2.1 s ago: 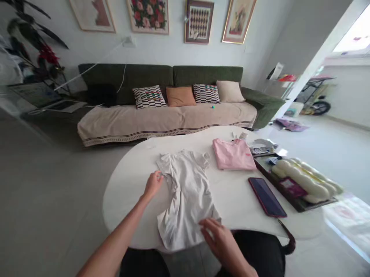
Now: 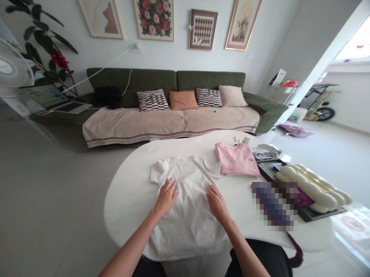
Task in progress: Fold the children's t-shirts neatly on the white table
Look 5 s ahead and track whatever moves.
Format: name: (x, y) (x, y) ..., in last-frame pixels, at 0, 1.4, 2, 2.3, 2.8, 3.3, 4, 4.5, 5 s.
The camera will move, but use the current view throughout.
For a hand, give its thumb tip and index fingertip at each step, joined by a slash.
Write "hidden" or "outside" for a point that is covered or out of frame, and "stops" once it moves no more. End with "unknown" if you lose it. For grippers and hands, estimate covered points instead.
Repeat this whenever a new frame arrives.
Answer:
light grey t-shirt with blue lettering: (188, 204) (188, 189) (188, 189) (188, 189) (188, 189) (188, 189) (188, 189) (190, 189) (193, 188)
left hand: (175, 192)/(175, 184) (180, 182)/(176, 172) (179, 181)/(177, 172) (186, 170)/(184, 162) (186, 170)/(184, 161) (186, 170)/(183, 162) (164, 190)/(164, 182) unknown
right hand: (209, 197)/(207, 191) (198, 183)/(201, 174) (189, 175)/(193, 166) unknown

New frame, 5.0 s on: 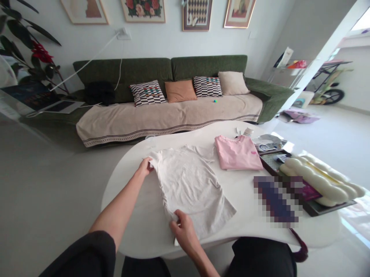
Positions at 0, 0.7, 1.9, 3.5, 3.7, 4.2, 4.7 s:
left hand: (152, 156)/(152, 157) (181, 157)/(180, 151) (165, 152)/(166, 152) (174, 156)/(172, 155) (170, 158)/(166, 152) (184, 146)/(183, 147) (190, 145)/(188, 144)
right hand: (176, 224)/(172, 224) (189, 225)/(190, 208) (175, 234)/(178, 214) (205, 227)/(191, 209) (200, 230)/(191, 212) (195, 228)/(194, 204) unknown

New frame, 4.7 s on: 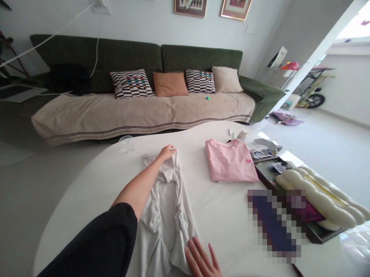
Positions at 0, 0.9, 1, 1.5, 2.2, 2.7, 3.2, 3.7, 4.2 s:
light grey t-shirt with blue lettering: (168, 214) (167, 215) (167, 215) (167, 213) (168, 217) (168, 217) (165, 238) (162, 252) (168, 215)
left hand: (176, 150)/(174, 148) (169, 154)/(166, 156) (168, 155)/(165, 157) (166, 158)/(164, 155) (184, 168)/(178, 155) outside/(173, 246) outside (134, 264)/(139, 260) (142, 194)/(144, 189)

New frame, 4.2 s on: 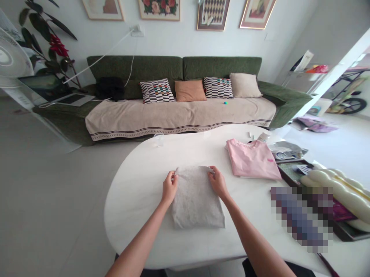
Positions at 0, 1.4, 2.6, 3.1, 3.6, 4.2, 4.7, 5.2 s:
light grey t-shirt with blue lettering: (197, 198) (201, 208) (218, 213) (255, 160) (247, 161) (203, 217) (142, 235) (123, 231)
pink t-shirt: (252, 159) (252, 159) (252, 159) (252, 159) (229, 152) (230, 197) (115, 223) (120, 223)
white t-shirt with cartoon print: hidden hidden hidden hidden hidden hidden (152, 178) (136, 180)
white top with black trim: hidden hidden hidden hidden hidden hidden (145, 217) (125, 212)
left hand: (177, 177)/(177, 174) (188, 198)/(186, 192) (206, 212)/(208, 204) (245, 161)/(237, 155) (246, 164)/(241, 164) (184, 222)/(177, 203) (122, 196)/(136, 193) (122, 180)/(112, 168)
right hand: (210, 175)/(208, 170) (192, 215)/(198, 195) (234, 211)/(233, 201) (270, 159)/(274, 150) (256, 165)/(255, 158) (226, 213)/(229, 210) (139, 180)/(145, 168) (161, 231)/(158, 220)

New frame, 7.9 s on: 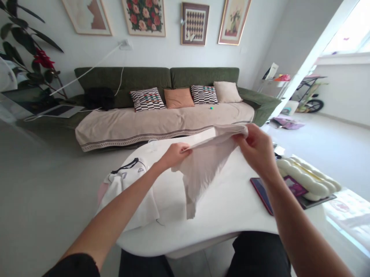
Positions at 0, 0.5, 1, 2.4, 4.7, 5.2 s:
white t-shirt with cartoon print: (205, 163) (226, 138) (216, 180) (209, 191) (205, 188) (204, 187)
left hand: (195, 149)/(192, 152) (183, 96)/(174, 98) (167, 119)/(163, 120) (177, 225)/(184, 221) (158, 167)/(157, 165) (164, 166)/(166, 162)
right hand: (235, 136)/(234, 134) (274, 136)/(285, 142) (260, 118)/(261, 126) (249, 218)/(240, 210) unknown

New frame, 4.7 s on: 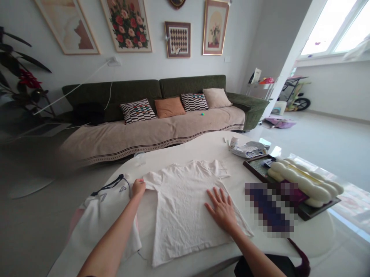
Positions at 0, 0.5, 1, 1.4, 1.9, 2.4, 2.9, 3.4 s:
left hand: (143, 184)/(143, 181) (150, 182)/(153, 177) (177, 186)/(173, 177) (177, 185)/(173, 176) (177, 184)/(173, 176) (183, 231)/(180, 212) (184, 239)/(178, 218) (178, 265)/(175, 238)

